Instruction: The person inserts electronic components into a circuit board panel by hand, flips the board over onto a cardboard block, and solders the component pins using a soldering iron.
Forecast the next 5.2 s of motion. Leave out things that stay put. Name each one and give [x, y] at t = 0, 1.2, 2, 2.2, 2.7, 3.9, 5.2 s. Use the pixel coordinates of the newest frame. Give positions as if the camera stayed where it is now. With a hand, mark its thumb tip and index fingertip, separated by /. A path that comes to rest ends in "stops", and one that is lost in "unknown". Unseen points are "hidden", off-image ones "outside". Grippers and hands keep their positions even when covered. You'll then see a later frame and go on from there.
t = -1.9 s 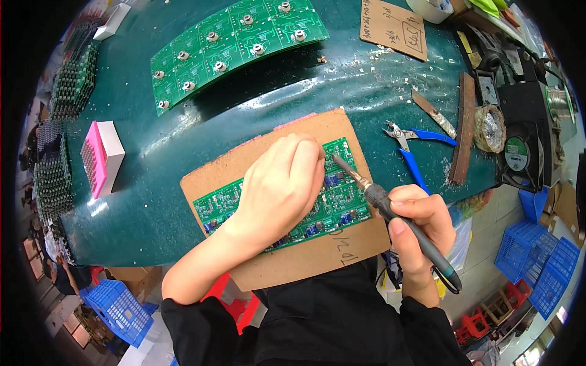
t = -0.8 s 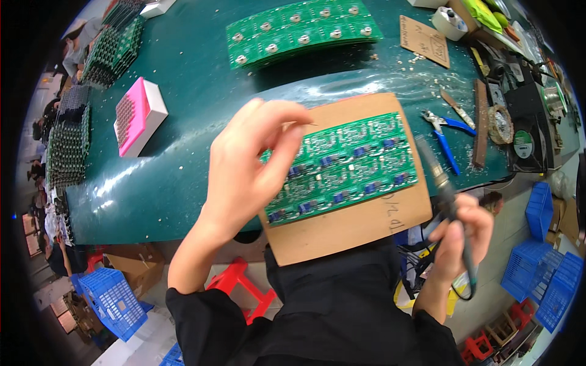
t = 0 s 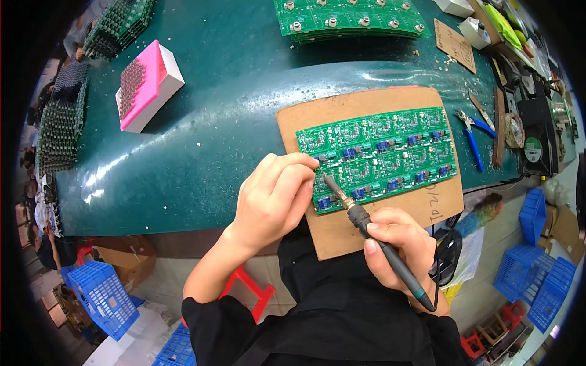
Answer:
soldering iron: [374, 236] [411, 227] [411, 224] [440, 218] [434, 213] [464, 213] [479, 202]
left hand: [305, 181]/[308, 177] [338, 178]/[345, 168] [343, 173]/[349, 168] [338, 175]/[345, 167] [366, 165]/[376, 158] [369, 165]/[382, 155] [395, 157]/[410, 149]
right hand: [367, 241]/[372, 227] [407, 233]/[416, 220] [404, 230]/[413, 217] [434, 226]/[445, 213] [429, 220]/[440, 207] [457, 217]/[467, 208] [475, 208]/[484, 198]

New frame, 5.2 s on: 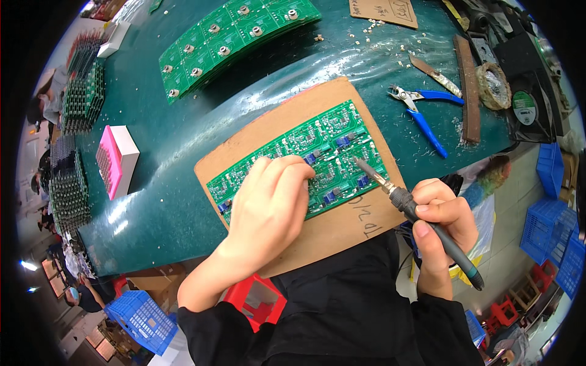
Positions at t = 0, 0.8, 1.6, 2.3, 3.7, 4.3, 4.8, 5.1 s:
soldering iron: [418, 215] [418, 209] [503, 145] [442, 205] [361, 248] [352, 183] [361, 207] [347, 214]
green circuit board panel: [300, 167] [300, 167] [300, 167] [276, 176] [228, 241] [232, 204] [226, 224] [208, 237]
white box with pink component tray: [116, 161] [116, 161] [116, 161] [116, 161] [116, 161] [116, 161] [105, 146] [102, 143]
thin solder wire: hidden hidden hidden hidden [172, 218] [168, 239] [164, 259] [162, 273]
left hand: [298, 182]/[305, 172] [337, 165]/[342, 159] [329, 171]/[336, 162] [190, 201]/[173, 191] [169, 219]/[158, 204] [134, 202]/[143, 198] [115, 158]/[128, 155] [160, 240]/[136, 219]
right hand: [413, 223]/[422, 210] [413, 214]/[420, 201] [494, 134]/[493, 120] [352, 234]/[393, 216] [294, 262]/[298, 273] [313, 219]/[310, 212] [310, 230]/[312, 226] [294, 243]/[295, 233]

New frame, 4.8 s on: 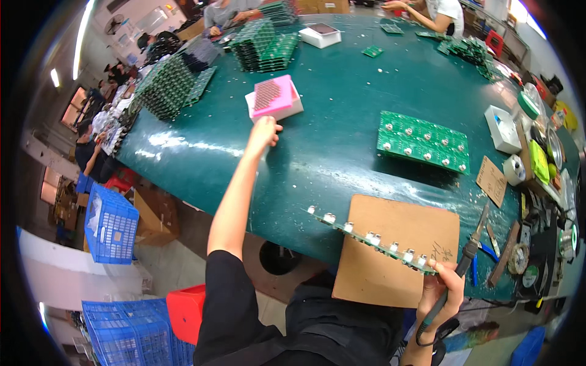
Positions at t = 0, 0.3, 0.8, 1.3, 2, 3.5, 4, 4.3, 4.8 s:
soldering iron: [463, 265] [468, 260] [466, 287] [504, 283] [483, 152] [463, 239] [410, 246] [393, 242] [388, 236]
green circuit board panel: [371, 241] [386, 238] [255, 145] [252, 161] stops
green circuit board panel: [425, 142] [425, 142] [425, 142] [425, 142] hidden [407, 231] stops
cardboard block with red foam: [399, 251] [399, 251] [399, 251] [420, 242] [422, 139] [401, 241] stops
thin solder wire: [308, 223] [307, 231] hidden hidden hidden hidden hidden [353, 192] [368, 197]
left hand: [271, 116]/[277, 125] [327, 211]/[343, 185] [242, 168]/[238, 162] [348, 157]/[350, 165] [380, 122]/[379, 122] [336, 213]/[362, 214] [349, 181]/[354, 179] [357, 195]/[355, 190] [361, 200]/[363, 195]
right hand: [427, 271]/[439, 266] [427, 269]/[444, 260] [430, 305]/[455, 294] [480, 263]/[503, 260] [470, 144]/[482, 145] [456, 259]/[457, 254] [406, 259]/[411, 239] [389, 251]/[395, 232] [386, 244]/[388, 224]

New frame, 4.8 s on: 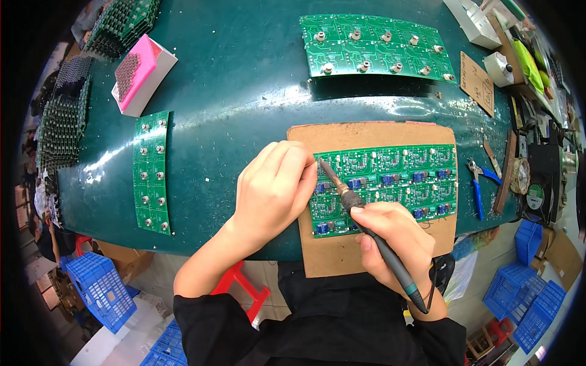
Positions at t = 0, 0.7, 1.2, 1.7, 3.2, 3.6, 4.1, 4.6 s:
soldering iron: [366, 224] [400, 220] [381, 218] [415, 223] [435, 214] [435, 214] [457, 204] [466, 175]
thin solder wire: [316, 159] hidden hidden hidden hidden [384, 153] hidden hidden
left hand: [306, 166]/[306, 161] [310, 169]/[312, 164] [306, 169]/[308, 162] [307, 169]/[308, 160] [368, 161]/[369, 154] [373, 159]/[377, 152] stops
right hand: [366, 232]/[363, 209] [398, 232]/[395, 210] [378, 228]/[376, 207] [413, 234]/[412, 211] [433, 225]/[434, 205] [434, 226]/[434, 203] [454, 217]/[449, 196] [471, 190]/[455, 173]

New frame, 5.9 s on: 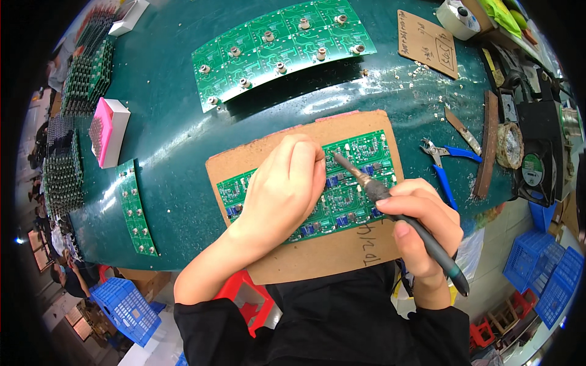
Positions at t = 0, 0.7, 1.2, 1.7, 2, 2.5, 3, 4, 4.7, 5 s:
soldering iron: [399, 215] [430, 208] [421, 204] [416, 205] [422, 201] [427, 205] [488, 185] [293, 282] [284, 278] [293, 280]
left hand: [317, 161]/[316, 157] [318, 161]/[325, 150] [206, 95]/[212, 85] [106, 114]/[108, 92] [343, 156]/[340, 146] [347, 151]/[347, 144] [347, 151]/[350, 143] [233, 224]/[231, 223] [238, 222]/[235, 222] [241, 222]/[236, 222]
right hand: [398, 224]/[387, 201] [430, 222]/[423, 201] [419, 215]/[413, 192] [418, 214]/[412, 191] [420, 212]/[413, 191] [423, 215]/[416, 193] [486, 191]/[489, 171] [295, 285]/[285, 274] [288, 284]/[276, 272] [293, 287]/[285, 273]

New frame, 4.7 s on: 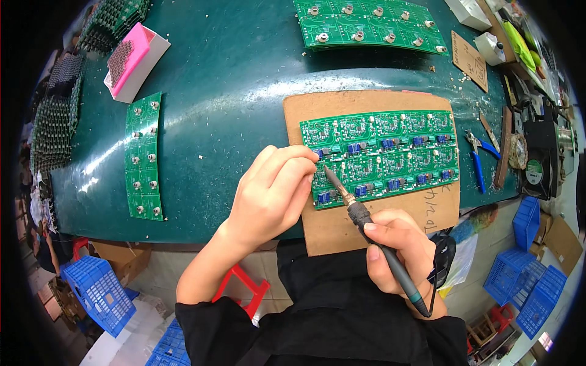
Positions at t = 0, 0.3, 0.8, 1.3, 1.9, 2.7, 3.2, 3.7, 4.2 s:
soldering iron: [374, 234] [386, 234] [420, 230] [407, 227] [420, 225] [438, 219] [465, 214] [459, 211] [460, 208]
thin solder wire: [321, 165] [330, 164] [344, 162] [357, 161] hidden hidden hidden hidden hidden
left hand: [305, 175]/[310, 171] [309, 175]/[313, 170] [304, 178]/[313, 166] [342, 169]/[351, 163] [344, 166]/[355, 161] [372, 164]/[382, 158] [371, 162]/[384, 154] [401, 160]/[410, 152] [401, 156]/[413, 153]
right hand: [370, 244]/[371, 224] [381, 245]/[382, 224] [419, 241]/[421, 219] [403, 238]/[406, 216] [419, 235]/[422, 214] [435, 231]/[439, 213] [462, 226]/[466, 208] [456, 222]/[461, 203] [458, 223]/[461, 203]

